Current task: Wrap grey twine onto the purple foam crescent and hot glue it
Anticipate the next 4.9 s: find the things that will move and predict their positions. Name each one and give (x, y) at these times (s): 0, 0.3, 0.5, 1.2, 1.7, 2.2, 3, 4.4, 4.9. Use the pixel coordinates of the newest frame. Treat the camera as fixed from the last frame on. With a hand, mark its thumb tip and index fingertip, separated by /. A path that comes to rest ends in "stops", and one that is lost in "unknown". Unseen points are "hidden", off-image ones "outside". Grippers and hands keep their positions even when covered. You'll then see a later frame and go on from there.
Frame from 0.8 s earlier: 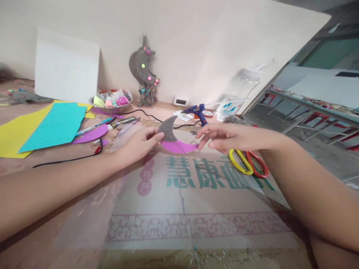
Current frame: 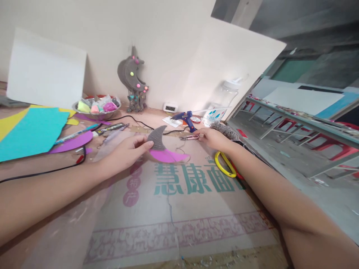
blue hot glue gun: (185, 118) (185, 118) (185, 118) (185, 118) (185, 118) (185, 118) (185, 118) (198, 150) (194, 150)
pink thread snips: (190, 137) (192, 136) (200, 141) (195, 161) (216, 139) (171, 140) stops
right hand: (199, 138)/(192, 134) (201, 136)/(195, 137) (209, 129)/(205, 132) (207, 164)/(194, 156) (211, 136)/(217, 140) (197, 131)/(200, 135) (196, 124)/(196, 119) (187, 153)/(189, 155) (184, 155)/(188, 157)

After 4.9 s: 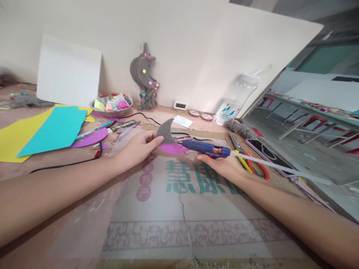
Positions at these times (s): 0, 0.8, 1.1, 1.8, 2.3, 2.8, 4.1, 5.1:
blue hot glue gun: (208, 149) (205, 150) (206, 151) (205, 150) (206, 149) (206, 150) (206, 149) (228, 113)
right hand: (196, 154)/(201, 156) (194, 155)/(197, 154) (194, 156)/(197, 154) (194, 155)/(195, 151) (195, 154)/(197, 150) (195, 154)/(197, 151) (195, 154)/(197, 150) (220, 117)/(213, 122)

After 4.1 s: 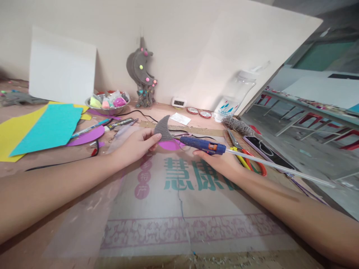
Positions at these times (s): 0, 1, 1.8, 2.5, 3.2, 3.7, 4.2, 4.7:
purple foam crescent partly wrapped in twine: (166, 139) (167, 139) (167, 138) (167, 138) (170, 145) (171, 147) (172, 151) (171, 151)
blue hot glue gun: (204, 146) (226, 109) (196, 114) stops
left hand: (162, 135)/(156, 146) (162, 135)/(156, 144) (162, 134)/(155, 144) (162, 133)/(155, 144) (165, 139)/(157, 148) (166, 140)/(159, 149) (167, 143)/(159, 151) (167, 143)/(160, 152)
right hand: (194, 151)/(195, 147) (218, 113)/(211, 119) (200, 119)/(201, 117) (185, 150)/(182, 141) (195, 135)/(194, 138) (185, 144)/(177, 138) (182, 151)/(183, 152) (182, 147)/(185, 151)

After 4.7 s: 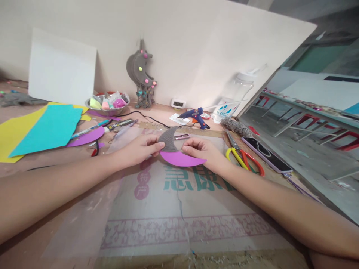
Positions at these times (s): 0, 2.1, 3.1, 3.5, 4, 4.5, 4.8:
grey twine strand: hidden (176, 156) (175, 171) (180, 152) (189, 152) stops
left hand: (166, 144)/(160, 153) (165, 138)/(165, 146) (172, 155)/(166, 156) (167, 140)/(156, 153) (165, 137)/(154, 152) (168, 142)/(155, 153) (168, 142)/(155, 154)
right hand: (181, 148)/(185, 152) (183, 161)/(181, 161) (175, 150)/(176, 157) (186, 139)/(184, 148) (205, 124)/(204, 127) (201, 127)/(201, 119) (194, 122)/(196, 119)

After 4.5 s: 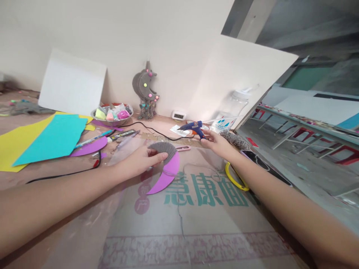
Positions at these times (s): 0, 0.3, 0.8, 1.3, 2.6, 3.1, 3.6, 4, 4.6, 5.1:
blue hot glue gun: (194, 128) (195, 128) (201, 123) (204, 150) (190, 168) (191, 168) (192, 166) (193, 164) (196, 160) (198, 158)
left hand: (169, 155)/(156, 165) (169, 155)/(156, 166) (169, 153)/(157, 165) (164, 148)/(157, 162) stops
right hand: (200, 139)/(200, 131) (193, 134)/(195, 131) (196, 129)/(199, 133) (195, 156)/(196, 159) (183, 174)/(193, 173) (182, 174)/(192, 174) (184, 171)/(191, 172) (185, 169)/(192, 170) (188, 164)/(191, 166) (188, 162)/(191, 162)

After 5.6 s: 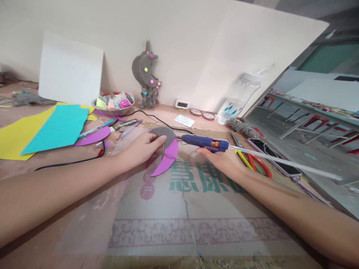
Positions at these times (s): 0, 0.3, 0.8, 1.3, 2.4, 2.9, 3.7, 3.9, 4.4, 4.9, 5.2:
purple foam crescent partly wrapped in twine: (171, 146) (171, 146) (171, 145) (172, 145) (174, 143) (175, 143) (173, 143) (173, 145) (173, 148) (174, 153) (174, 154)
blue hot glue gun: (206, 143) (207, 144) (211, 143) (206, 147) (211, 110) (202, 118) stops
grey twine strand: (188, 155) (188, 155) (188, 155) (188, 155) hidden hidden (181, 152) (181, 149) (182, 144) stops
left hand: (168, 137)/(158, 150) (168, 137)/(159, 150) (168, 135)/(158, 150) (168, 136)/(158, 150) (168, 136)/(161, 151) (169, 137)/(162, 151) (168, 135)/(160, 149) (169, 138)/(161, 151) (170, 141)/(162, 154) (172, 146)/(161, 160) (172, 147)/(161, 162)
right hand: (195, 148)/(196, 147) (195, 147)/(196, 147) (199, 146)/(197, 145) (195, 151)/(196, 151) (205, 113)/(206, 117) (200, 122)/(203, 125) (183, 156)/(186, 155) (186, 146)/(187, 150) (187, 143)/(185, 144) stops

